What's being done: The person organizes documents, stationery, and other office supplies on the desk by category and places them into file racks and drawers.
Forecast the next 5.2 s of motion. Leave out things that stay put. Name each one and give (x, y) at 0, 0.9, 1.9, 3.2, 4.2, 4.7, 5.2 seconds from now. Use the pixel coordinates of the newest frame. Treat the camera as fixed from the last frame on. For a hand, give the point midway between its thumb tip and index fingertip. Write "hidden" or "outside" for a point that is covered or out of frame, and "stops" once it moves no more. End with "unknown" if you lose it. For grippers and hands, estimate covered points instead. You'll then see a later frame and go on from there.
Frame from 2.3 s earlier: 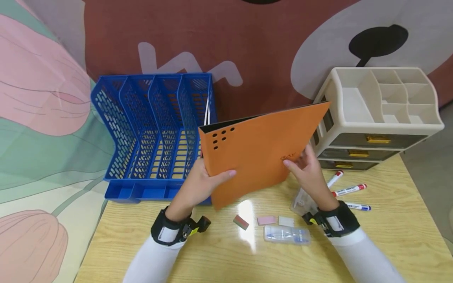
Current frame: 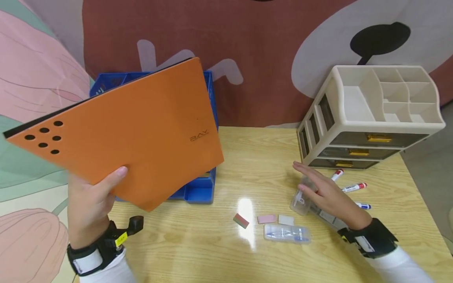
orange folder: (131, 134) (98, 134) (113, 113) (141, 101) (157, 114) (160, 118) (160, 117)
left hand: (118, 152) (85, 158) (112, 137) (144, 120) (163, 136) (168, 141) (165, 141)
right hand: (299, 176) (299, 179) (298, 183) (316, 190) (317, 191) (318, 192) (323, 192)

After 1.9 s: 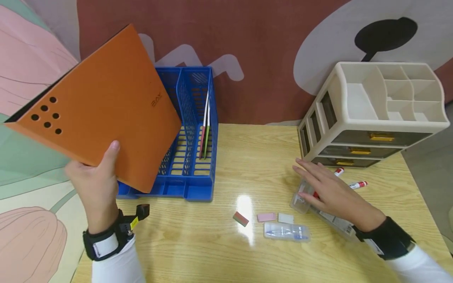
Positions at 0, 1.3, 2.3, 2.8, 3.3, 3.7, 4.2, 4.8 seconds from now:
orange folder: (110, 110) (139, 97) (156, 111) (159, 115) (158, 115) (158, 114) (162, 114) (168, 113)
left hand: (109, 135) (142, 118) (162, 133) (168, 139) (164, 138) (164, 141) (165, 143) (173, 144)
right hand: (299, 182) (317, 189) (318, 189) (319, 190) (324, 190) (331, 191) (331, 190) (335, 192)

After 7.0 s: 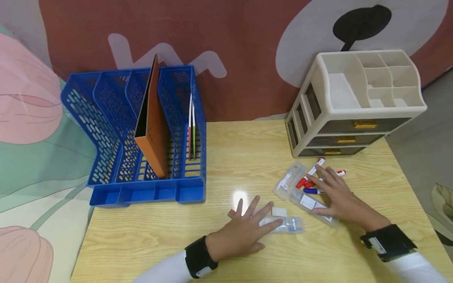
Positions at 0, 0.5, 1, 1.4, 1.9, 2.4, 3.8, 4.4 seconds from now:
blue-capped marker: (318, 192) (307, 193) (294, 191) (306, 191) (325, 192) (325, 192) (285, 181) (286, 180)
red-capped marker: (311, 173) (300, 175) (289, 174) (279, 174) (269, 168) (265, 165) stops
red-capped marker: (325, 179) (313, 180) (303, 179) (290, 177) (280, 171) (275, 169) stops
small clear plastic case: (290, 181) (283, 177) (273, 175) (262, 174) (252, 168) (248, 165) stops
clear plastic case with white label: (314, 207) (304, 209) (294, 206) (285, 202) (274, 194) (271, 189) stops
clear plastic case with blue contents: (282, 225) (289, 225) (283, 223) (273, 219) (263, 210) (258, 207) (264, 207) (254, 208)
left hand: (276, 235) (289, 225) (278, 222) (269, 216) (260, 210) (257, 207) (272, 208) (254, 198)
right hand: (311, 194) (300, 195) (289, 195) (280, 193) (271, 185) (273, 183) (300, 184) (345, 145)

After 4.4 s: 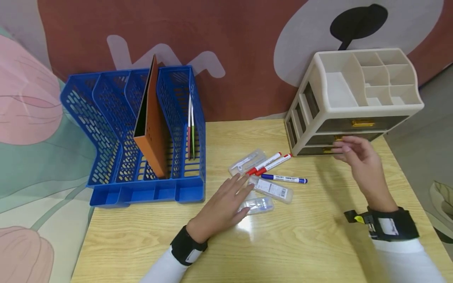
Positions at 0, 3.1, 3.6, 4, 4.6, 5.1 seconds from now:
translucent drawer with gold handle: (362, 123) hidden hidden (377, 149) stops
left hand: (253, 197) (233, 201) (233, 200) (233, 198) (242, 188) (258, 185)

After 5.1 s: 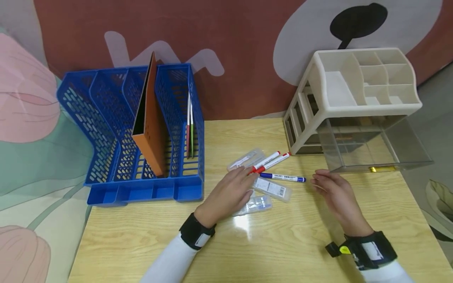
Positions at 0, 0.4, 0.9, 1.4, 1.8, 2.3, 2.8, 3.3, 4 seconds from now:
blue-capped marker: (282, 178) (282, 178) (283, 177) (281, 177) (280, 176) (275, 176) (275, 170) (273, 170) (295, 170)
left hand: (257, 183) (263, 180) (269, 181) (270, 181) (269, 177) (264, 178) (262, 177) (265, 181) (253, 182)
right hand: (319, 175) (309, 172) (293, 178) (292, 179) (287, 179) (283, 177) (285, 163) (276, 165) (295, 167)

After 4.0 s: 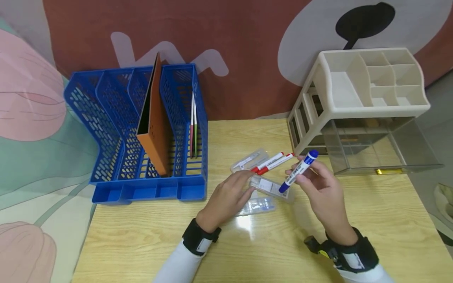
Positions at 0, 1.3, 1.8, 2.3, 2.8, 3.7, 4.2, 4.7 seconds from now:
blue-capped marker: (299, 171) (401, 125) (379, 134) (362, 137) (356, 143) (340, 146) (335, 146) (331, 144)
left hand: (256, 182) (238, 191) (235, 193) stops
right hand: (299, 168) (400, 122) (382, 131) (366, 139) (354, 140) (342, 139) (343, 137) (346, 134)

